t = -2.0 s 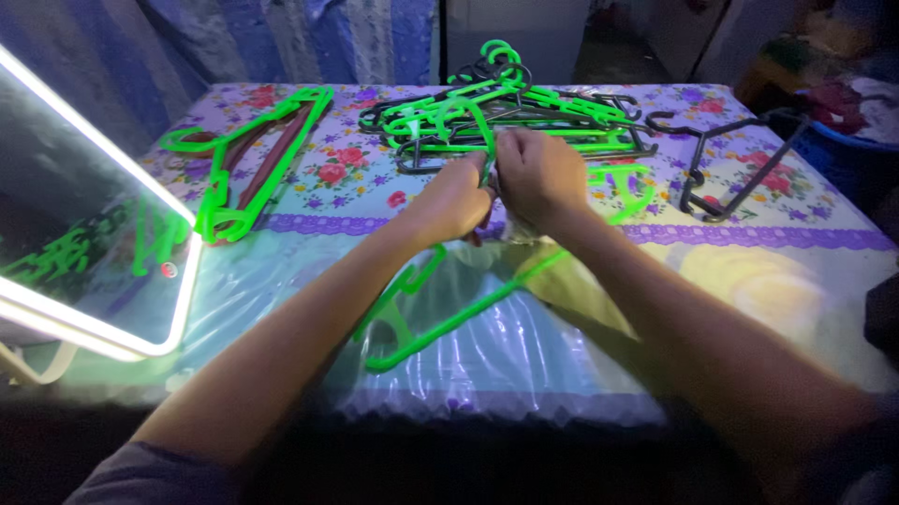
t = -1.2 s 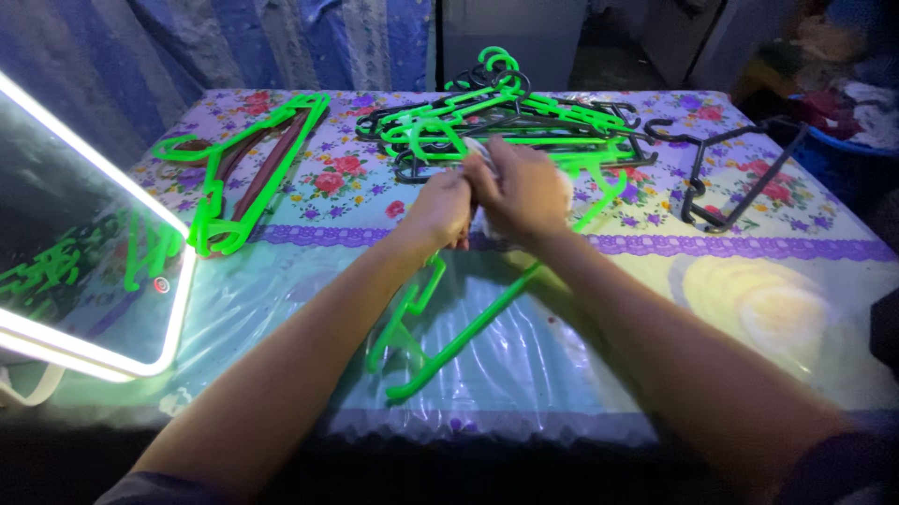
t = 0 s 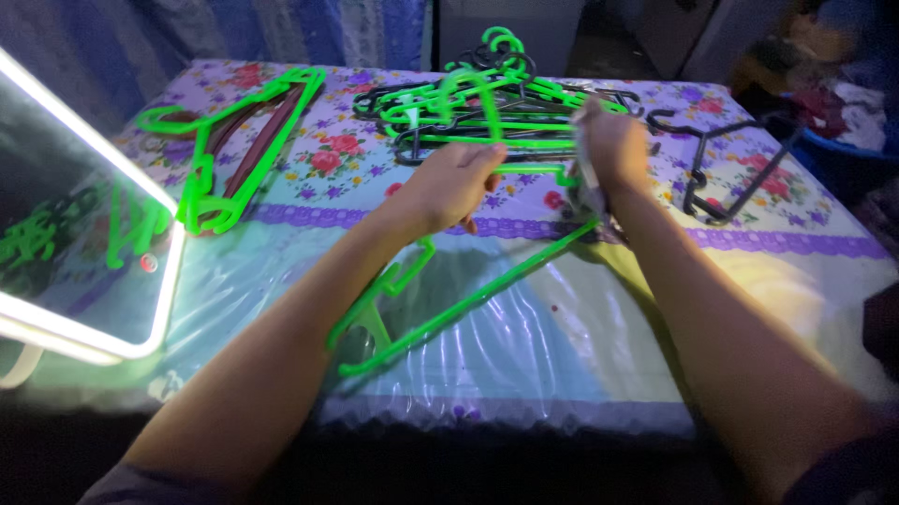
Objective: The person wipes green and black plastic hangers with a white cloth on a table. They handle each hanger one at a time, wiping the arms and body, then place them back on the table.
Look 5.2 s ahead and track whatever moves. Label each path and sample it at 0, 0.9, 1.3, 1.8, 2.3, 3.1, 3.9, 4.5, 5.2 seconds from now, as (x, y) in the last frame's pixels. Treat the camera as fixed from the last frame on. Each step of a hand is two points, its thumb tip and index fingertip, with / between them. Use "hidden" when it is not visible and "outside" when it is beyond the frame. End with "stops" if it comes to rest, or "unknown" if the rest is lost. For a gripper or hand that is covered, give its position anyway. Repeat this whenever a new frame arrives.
green plastic hanger: (471, 231) (475, 217) (465, 201) (480, 204) (449, 193) (445, 177) (465, 189) (466, 202) (451, 176)
white cloth: (587, 171) (646, 165) (647, 157) (600, 155) (631, 168) (483, 214) (513, 203) (549, 184) (483, 232)
left hand: (502, 147)/(492, 188) (479, 132)/(476, 178) (446, 114)/(452, 157) (463, 127)/(466, 172) (425, 107)/(430, 151) (380, 106)/(408, 136) (413, 128)/(428, 159) (435, 133)/(442, 166) (382, 119)/(406, 147)
right hand: (591, 99)/(593, 136) (672, 98)/(636, 125) (711, 104)/(661, 113) (608, 101)/(585, 122) (601, 113)/(585, 137) (488, 155)/(468, 186) (522, 148)/(497, 177) (576, 122)/(548, 140) (474, 171)/(462, 204)

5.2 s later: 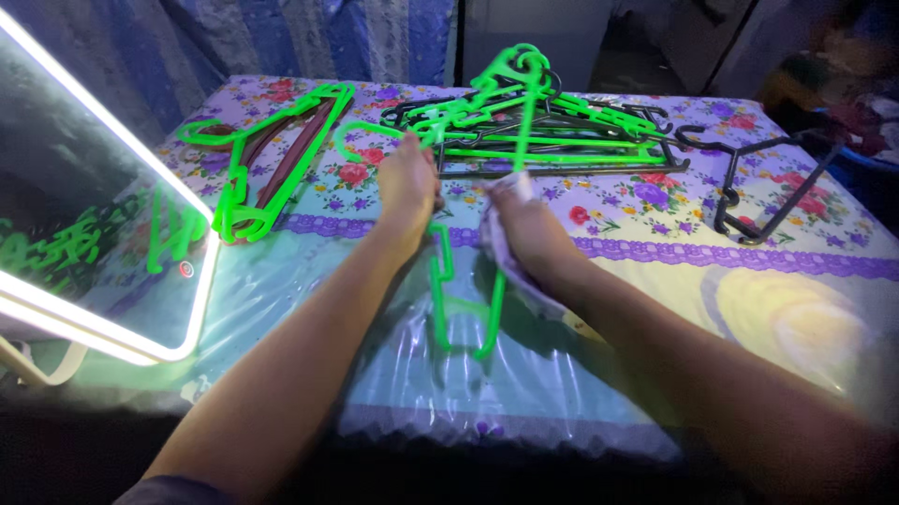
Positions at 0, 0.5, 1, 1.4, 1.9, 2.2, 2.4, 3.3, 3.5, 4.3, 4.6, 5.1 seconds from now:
green plastic hanger: (475, 189) (531, 142) (549, 231) (581, 244) (608, 237) (594, 239) (596, 239) (587, 240) (615, 242) (611, 238) (601, 233) (568, 235)
white cloth: (506, 245) (580, 160) (615, 215) (623, 221) (590, 205) (673, 205) (642, 210) (639, 213) (556, 208) (597, 213) (560, 206) (648, 200)
left hand: (408, 133)/(431, 160) (495, 145)/(493, 147) (473, 162)/(460, 130) (490, 204)/(475, 201) (513, 201)/(498, 197) (505, 198)/(488, 193) (508, 203)/(492, 197) (498, 203)/(458, 197) (503, 208)/(484, 193) (504, 207)/(465, 204) (486, 198)/(472, 191) (475, 198)/(444, 201)
right hand: (498, 186)/(485, 217) (573, 145)/(566, 163) (583, 179)/(604, 208) (577, 170)/(589, 176) (522, 165)/(526, 177) (608, 165)/(611, 168) (588, 158)/(593, 173) (587, 163)/(587, 181) (501, 174)/(507, 186) (536, 175)/(543, 202) (501, 180)/(513, 200) (613, 159)/(631, 187)

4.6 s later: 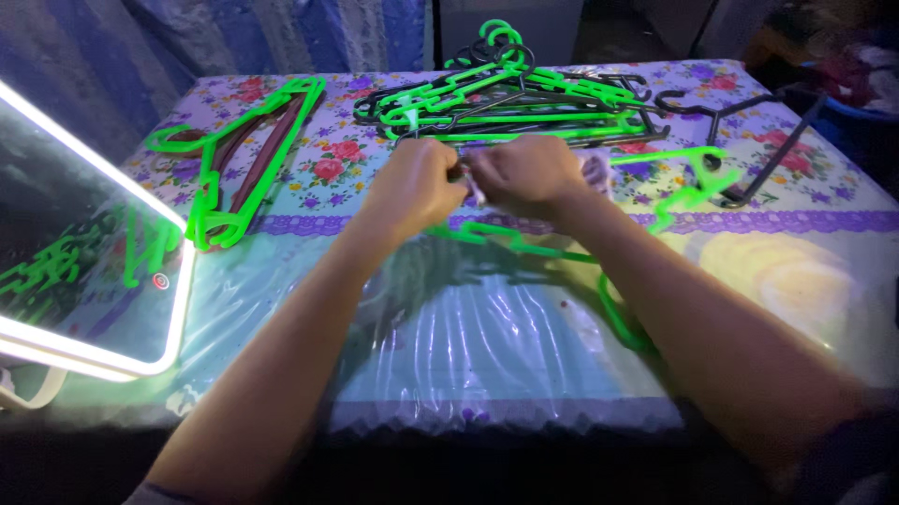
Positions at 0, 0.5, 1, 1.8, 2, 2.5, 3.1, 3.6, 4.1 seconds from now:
green plastic hanger: (583, 210) (551, 214) (511, 218) (538, 210) (501, 212) (501, 205) (514, 187) (472, 209) (481, 209)
white cloth: (541, 185) (631, 174) (696, 133) (677, 148) (712, 123) (620, 145) (634, 111) (518, 181) (527, 166)
left hand: (464, 182)/(450, 176) (453, 183)/(423, 189) (462, 187)/(479, 168) (485, 185)/(502, 165) (451, 184)/(465, 170) (458, 169)/(474, 150) (459, 164)/(473, 142) (451, 152)/(468, 144) (455, 164)/(472, 145)
right hand: (479, 164)/(494, 183) (593, 134)/(614, 161) (716, 57)/(728, 67) (725, 114)/(686, 126) (761, 67)/(740, 81) (618, 107)/(625, 148) (676, 74)/(637, 91) (506, 152)/(493, 175) (533, 103)/(507, 152)

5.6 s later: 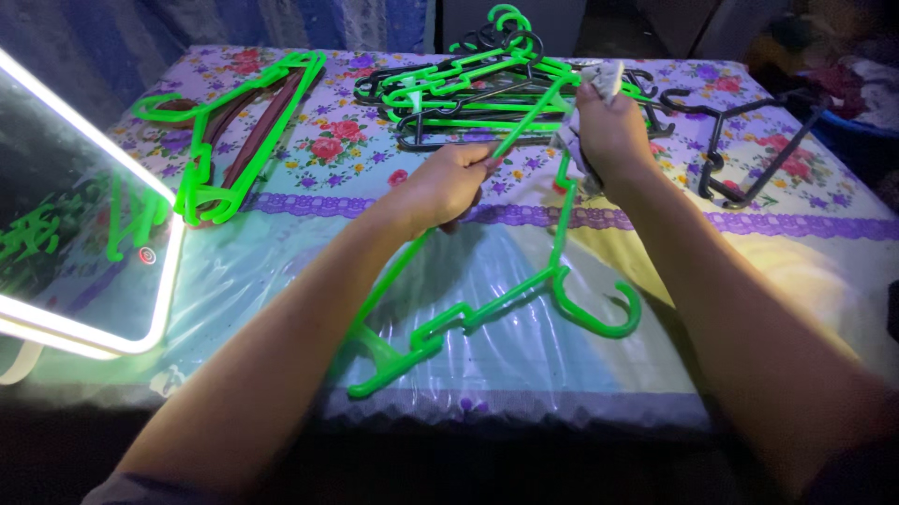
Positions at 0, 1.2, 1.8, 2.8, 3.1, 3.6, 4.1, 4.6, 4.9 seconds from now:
green plastic hanger: (506, 224) (519, 253) (507, 258) (517, 273) (501, 228) (502, 225) (483, 207) (491, 222) (485, 205)
white cloth: (584, 126) (650, 69) (512, 155) (580, 116) (677, 105) (580, 126) (624, 112) (587, 135) (547, 133)
left hand: (488, 166)/(506, 168) (511, 189)/(531, 208) (509, 199)/(519, 218) (508, 210)/(517, 232) (494, 158)/(505, 182) (493, 158)/(502, 188) (471, 134)/(484, 165) (487, 155)/(500, 185) (472, 137)/(493, 165)
right hand: (584, 82)/(572, 102) (670, 26)/(646, 45) (498, 145)/(529, 168) (649, 44)/(612, 81) (718, 40)/(678, 64) (575, 58)/(567, 94) (678, 37)/(620, 68) (575, 80)/(568, 113) (563, 88)/(543, 107)

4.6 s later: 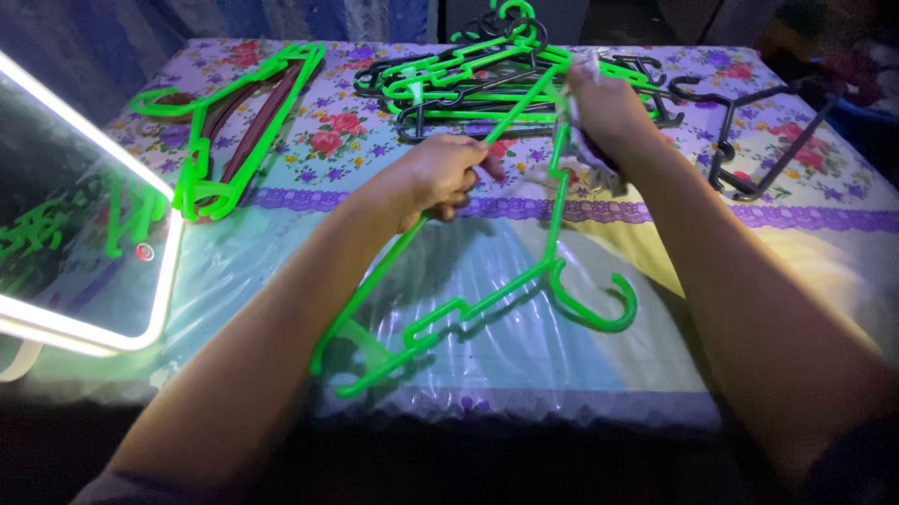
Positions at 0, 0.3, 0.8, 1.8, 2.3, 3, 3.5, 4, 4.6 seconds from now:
green plastic hanger: (492, 217) (486, 199) (486, 214) (493, 219) (505, 223) (508, 227) (514, 230) (516, 229) (518, 239)
white cloth: (590, 126) (548, 125) (641, 67) (613, 82) (576, 119) (583, 98) (584, 104) (588, 91) (584, 103)
left hand: (487, 148)/(500, 180) (471, 130)/(494, 159) (482, 152)/(501, 169) (491, 149)/(507, 176) (496, 158)/(511, 181) (499, 146)/(517, 184) (505, 157)/(521, 184) (502, 161)/(516, 187) (511, 162)/(527, 194)
right hand: (577, 70)/(570, 104) (565, 78)/(544, 98) (691, 24)/(683, 23) (627, 93)/(618, 87) (591, 84)/(574, 97) (588, 80)/(573, 82) (590, 76)/(573, 90) (605, 79)/(586, 109) (597, 73)/(573, 83)

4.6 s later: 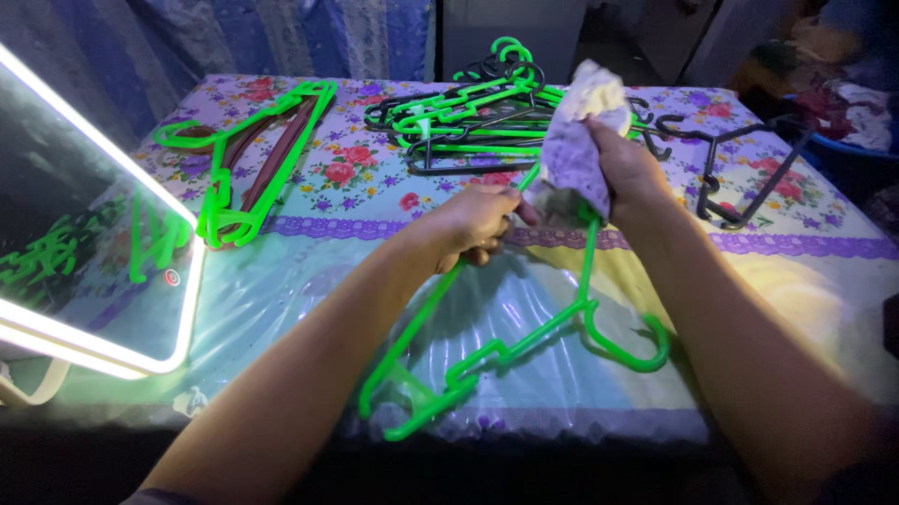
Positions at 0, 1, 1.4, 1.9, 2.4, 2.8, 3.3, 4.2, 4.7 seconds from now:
green plastic hanger: (523, 264) (492, 225) (479, 209) (457, 190) (459, 180) (425, 178) (393, 210) (411, 216) (418, 226)
white cloth: (580, 140) (660, 133) (522, 166) (612, 117) (556, 188) (530, 183) (547, 151) (553, 189) (548, 210)
left hand: (516, 193)/(531, 222) (475, 157)/(499, 184) (457, 139)/(469, 159) (428, 118)/(452, 131) (409, 105)/(450, 101) (423, 99)/(459, 89) (396, 115)/(421, 111) (400, 111)/(427, 138) (436, 107)/(451, 153)
right hand: (591, 114)/(569, 122) (747, 96)/(699, 79) (528, 139)/(530, 173) (663, 85)/(636, 76) (560, 167)/(558, 174) (539, 157)/(524, 164) (603, 115)/(558, 125) (584, 137)/(547, 157) (560, 134)/(528, 171)

